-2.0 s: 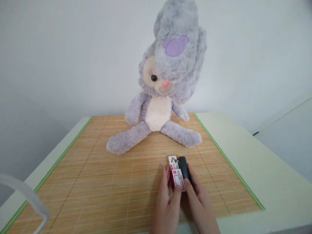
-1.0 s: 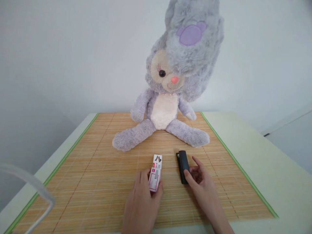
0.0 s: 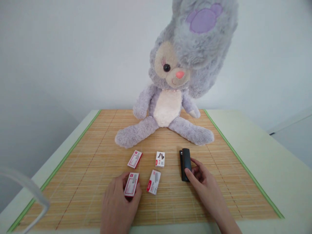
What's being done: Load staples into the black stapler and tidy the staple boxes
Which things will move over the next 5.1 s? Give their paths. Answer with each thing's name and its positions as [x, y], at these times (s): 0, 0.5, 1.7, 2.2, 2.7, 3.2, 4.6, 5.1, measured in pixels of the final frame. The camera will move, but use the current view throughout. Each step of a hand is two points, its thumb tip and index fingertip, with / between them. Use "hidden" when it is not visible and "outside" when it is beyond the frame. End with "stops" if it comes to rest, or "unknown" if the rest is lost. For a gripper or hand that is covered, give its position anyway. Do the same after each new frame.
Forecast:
black stapler: [186, 164] [185, 164] [163, 173] [156, 174] [172, 173] [176, 173] stops
red and grey staple box: [154, 182] [154, 182] [164, 198] [164, 198] [164, 197] [161, 195] [167, 194] [166, 193]
red-bordered white staple box: [131, 184] [131, 170] stops
left hand: [137, 183]/[130, 174] [141, 176]/[136, 165] [162, 203]/[161, 179] [162, 202]/[159, 181] [164, 202]/[160, 178] [156, 202]/[155, 182] [153, 201]/[156, 187] [151, 202]/[150, 179]
right hand: [187, 169]/[189, 160] [183, 170]/[189, 160] [175, 178]/[169, 171] [155, 177]/[152, 171] [193, 174]/[191, 162] [210, 175]/[211, 156] [176, 203]/[169, 186] [175, 196]/[170, 178]

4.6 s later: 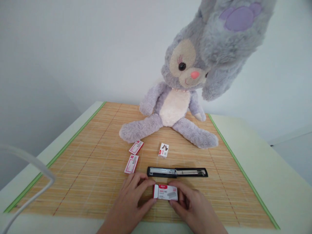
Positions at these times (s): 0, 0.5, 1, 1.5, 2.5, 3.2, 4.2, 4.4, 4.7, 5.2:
black stapler: [177, 172] [177, 172] [177, 172] [177, 172] [177, 172] [177, 172] [177, 172] [176, 172] [177, 171] [170, 171]
red and grey staple box: [165, 192] [165, 192] [155, 186] [151, 185] [154, 189] [164, 188] [160, 189] stops
left hand: [151, 198]/[155, 185] [149, 199]/[151, 176] [152, 193]/[149, 168] [152, 193]/[149, 171] [153, 197]/[155, 187] [154, 197]/[154, 186] [154, 202]/[154, 177] [153, 201]/[154, 177] stops
right hand: [174, 203]/[168, 185] [174, 195]/[170, 177] [160, 179]/[158, 172] [152, 173]/[151, 173] [161, 193]/[156, 196] [174, 194]/[168, 182] [187, 181]/[184, 167] [203, 174]/[202, 161] [201, 172]/[197, 165] [179, 170]/[179, 163]

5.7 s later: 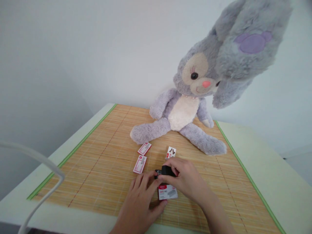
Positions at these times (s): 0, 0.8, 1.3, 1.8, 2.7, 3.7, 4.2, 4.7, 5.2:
black stapler: [167, 172] [182, 171] [185, 174] stops
red and grey staple box: [168, 192] [150, 177] [148, 170] [148, 166] [140, 163] [148, 165] [139, 169] [145, 170] [144, 168]
left hand: [161, 200]/[164, 180] [149, 183]/[146, 179] [150, 176]/[143, 172] [151, 171]/[143, 156] [140, 168]/[144, 151] [149, 169]/[152, 153] [140, 173]/[140, 158] [147, 175]/[144, 154] [145, 172]/[143, 153]
right hand: [159, 177]/[167, 175] [177, 172]/[180, 170] [181, 174]/[183, 172] stops

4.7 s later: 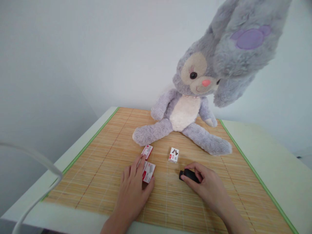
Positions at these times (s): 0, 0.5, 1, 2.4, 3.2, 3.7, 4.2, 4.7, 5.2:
black stapler: [190, 175] [189, 176] [189, 176] [190, 176] [190, 176] [196, 179] [195, 179] [197, 182] [157, 177]
white staple box with stapler picture: [174, 155] [174, 155] [174, 155] [174, 155] [174, 155] [173, 154] [146, 155] [127, 152] [125, 152]
red and grey staple box: [148, 172] [147, 170] [147, 169] [118, 168] [119, 169] [117, 171] [117, 171] [118, 170] [119, 169]
red-bordered white staple box: [147, 152] [146, 152] [147, 151] [118, 151] stops
left hand: [150, 176]/[147, 156] [148, 173]/[146, 155] [148, 173]/[148, 156] [121, 170]/[118, 155] [122, 171]/[118, 156] [173, 164]/[173, 154] [148, 158]/[147, 153] [127, 155]/[125, 148] [112, 155]/[111, 149]
right hand: [184, 176]/[186, 171] [185, 176]/[186, 172] [185, 175]/[186, 171] [185, 176]/[186, 171] [185, 176]/[186, 170] [197, 183]/[195, 173] [198, 184]/[196, 175] [198, 184]/[199, 180] [157, 173]/[155, 175]

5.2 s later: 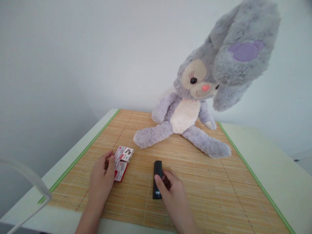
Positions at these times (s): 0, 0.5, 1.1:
black stapler: [157, 179] [131, 166] [129, 166]
right hand: [158, 175]/[156, 177] [133, 162]/[131, 160] [130, 164]/[128, 162]

